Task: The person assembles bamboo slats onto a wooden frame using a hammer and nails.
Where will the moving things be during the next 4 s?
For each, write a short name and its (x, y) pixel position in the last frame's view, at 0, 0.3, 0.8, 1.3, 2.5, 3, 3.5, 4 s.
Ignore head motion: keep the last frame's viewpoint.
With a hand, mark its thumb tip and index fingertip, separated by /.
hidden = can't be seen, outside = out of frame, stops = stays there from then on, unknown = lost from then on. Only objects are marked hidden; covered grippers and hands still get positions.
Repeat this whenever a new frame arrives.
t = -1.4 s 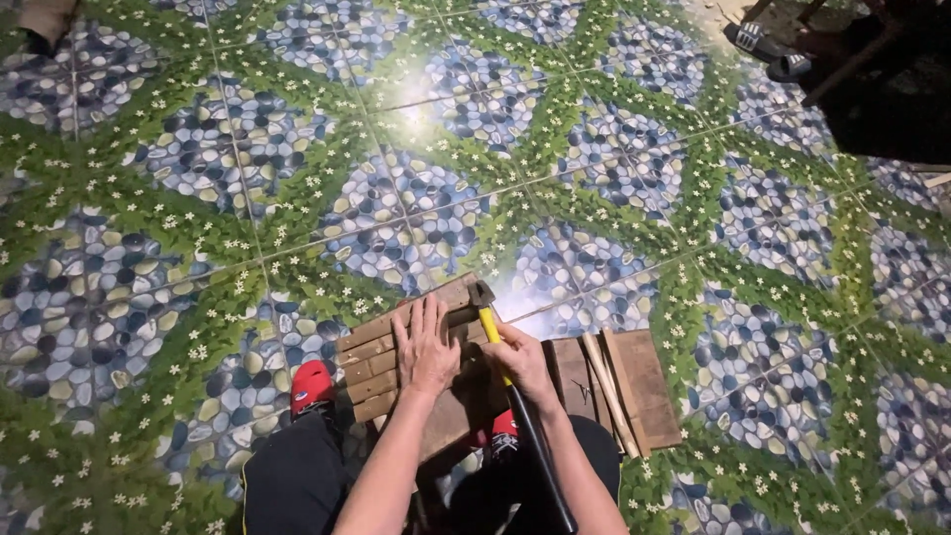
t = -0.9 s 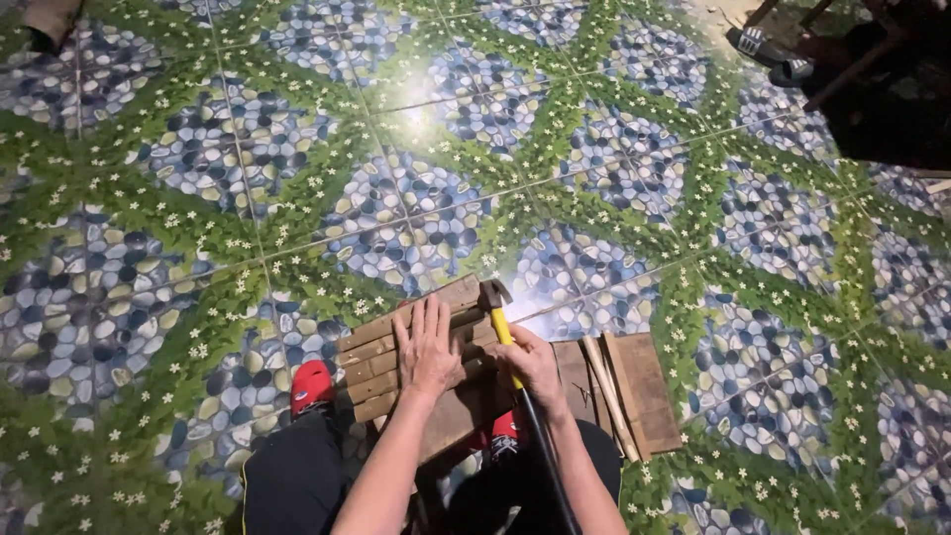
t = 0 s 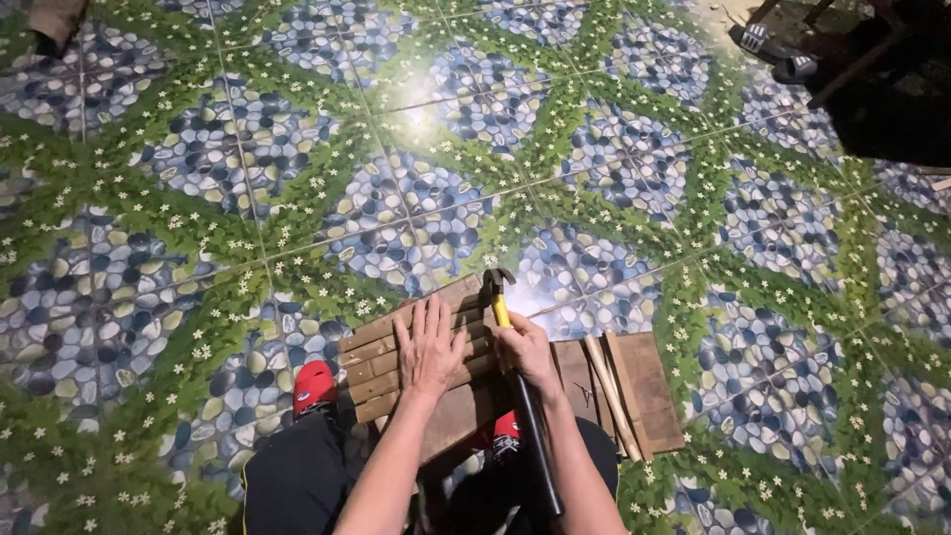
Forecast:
right hand: (494, 332)/(490, 316) (490, 336)/(490, 312) (483, 340)/(483, 319) (493, 349)/(494, 326) (489, 357)/(487, 331) stops

